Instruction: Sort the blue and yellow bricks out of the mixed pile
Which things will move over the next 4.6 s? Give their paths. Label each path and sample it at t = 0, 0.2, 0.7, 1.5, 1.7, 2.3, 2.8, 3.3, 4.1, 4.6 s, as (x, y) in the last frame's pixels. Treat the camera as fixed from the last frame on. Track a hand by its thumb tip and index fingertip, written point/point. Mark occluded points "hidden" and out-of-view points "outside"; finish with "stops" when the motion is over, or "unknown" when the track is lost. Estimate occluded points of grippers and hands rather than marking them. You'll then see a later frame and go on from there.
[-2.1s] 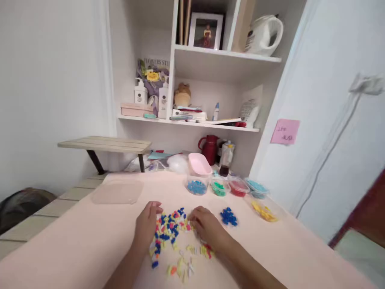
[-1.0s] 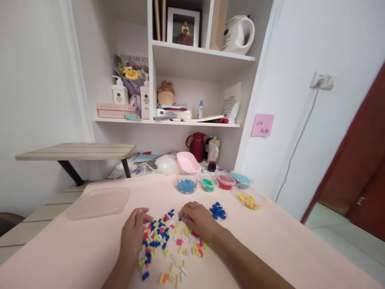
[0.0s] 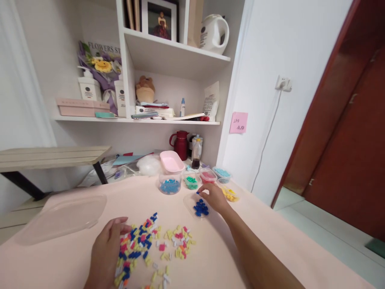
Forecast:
small dark blue brick: (198, 193) (196, 196) (194, 198) (190, 202) stops
small dark blue brick: hidden hidden hidden hidden hidden (153, 225) (157, 219) (178, 203) (175, 209) hidden
right hand: (201, 193)/(199, 194) (200, 197)/(197, 198) (173, 214)/(166, 207) (161, 223)/(150, 220) (163, 221)/(152, 221) (164, 229)/(152, 229) (163, 224)/(154, 227) (197, 190)/(191, 193) (179, 209)/(175, 211) (189, 197)/(188, 197)

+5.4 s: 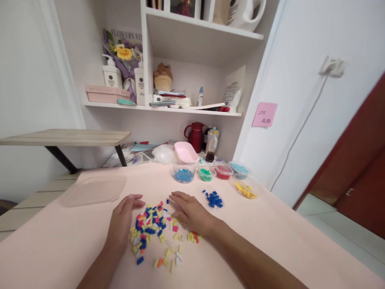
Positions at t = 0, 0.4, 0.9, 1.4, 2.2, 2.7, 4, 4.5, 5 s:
small dark blue brick: (167, 201) (172, 200) (177, 199) (182, 199) (216, 182) hidden hidden hidden hidden
left hand: (134, 195)/(141, 198) (149, 198)/(160, 204) (129, 193)/(138, 198) (131, 195)/(138, 199) (132, 196)/(138, 199) (127, 196)/(133, 199) (127, 196)/(137, 200) (132, 197)/(139, 201) (134, 197)/(139, 200)
right hand: (175, 214)/(168, 198) (175, 208)/(167, 206) (183, 205)/(178, 206) (185, 201)/(180, 199) (216, 185)/(211, 182) (217, 219)/(205, 184) (152, 211)/(147, 211) (184, 206)/(174, 205) (182, 216)/(172, 220)

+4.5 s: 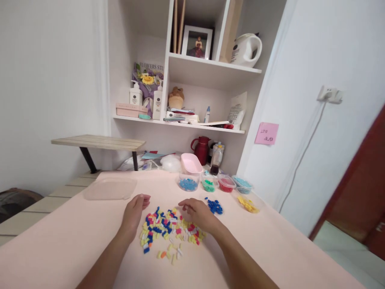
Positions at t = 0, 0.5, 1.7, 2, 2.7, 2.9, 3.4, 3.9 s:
small dark blue brick: hidden hidden (201, 198) (215, 196) hidden hidden hidden hidden
small dark blue brick: hidden hidden hidden hidden hidden (173, 217) (172, 216) (185, 205)
right hand: (189, 210)/(179, 208) (186, 218)/(177, 221) (203, 199)/(201, 197) (218, 195)/(215, 195) (180, 218)/(171, 212) (185, 213)/(178, 216) (175, 218)/(171, 215) (187, 207)/(185, 207)

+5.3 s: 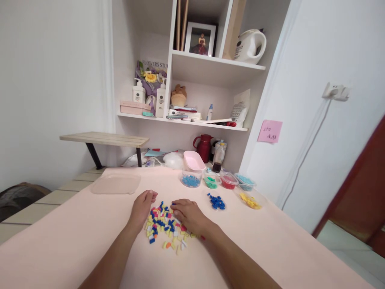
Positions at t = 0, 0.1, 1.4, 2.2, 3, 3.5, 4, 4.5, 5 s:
left hand: (153, 191)/(157, 196) (153, 191)/(157, 196) (162, 194)/(164, 193) (155, 191)/(158, 192) (154, 190)/(157, 194) (152, 190)/(154, 193) (160, 199)/(163, 200) (157, 193)/(160, 194) (155, 193)/(159, 196)
right hand: (175, 212)/(169, 210) (175, 212)/(169, 211) (178, 212)/(171, 199) (171, 216)/(163, 209) (182, 215)/(169, 209) (222, 194)/(213, 194) (208, 194)/(200, 192) (180, 212)/(169, 203) (177, 212)/(167, 209)

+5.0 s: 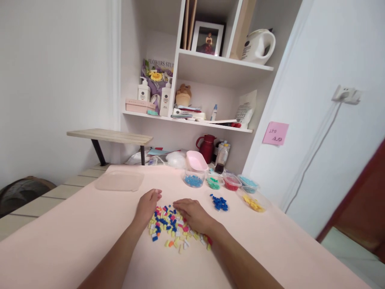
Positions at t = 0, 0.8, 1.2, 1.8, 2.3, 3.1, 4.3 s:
left hand: (158, 190)/(162, 194) (159, 190)/(161, 193) (158, 188)/(160, 192) (153, 184)/(159, 189) (160, 190)/(162, 195) (159, 207)/(158, 203) (162, 197)/(166, 200)
right hand: (180, 211)/(170, 208) (195, 193)/(186, 189) (225, 194)/(217, 193) (162, 245)/(155, 232) (187, 208)/(177, 206) (195, 214)/(192, 216) (194, 201)/(194, 206)

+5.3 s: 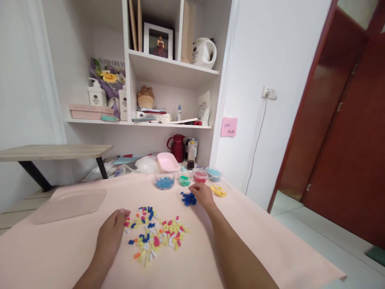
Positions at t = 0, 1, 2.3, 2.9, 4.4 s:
small dark blue brick: hidden (150, 227) (188, 189) hidden hidden
right hand: (192, 189)/(190, 191) (158, 223)/(147, 226) (190, 190)/(187, 190) (178, 191)/(173, 192) (172, 199)/(170, 203)

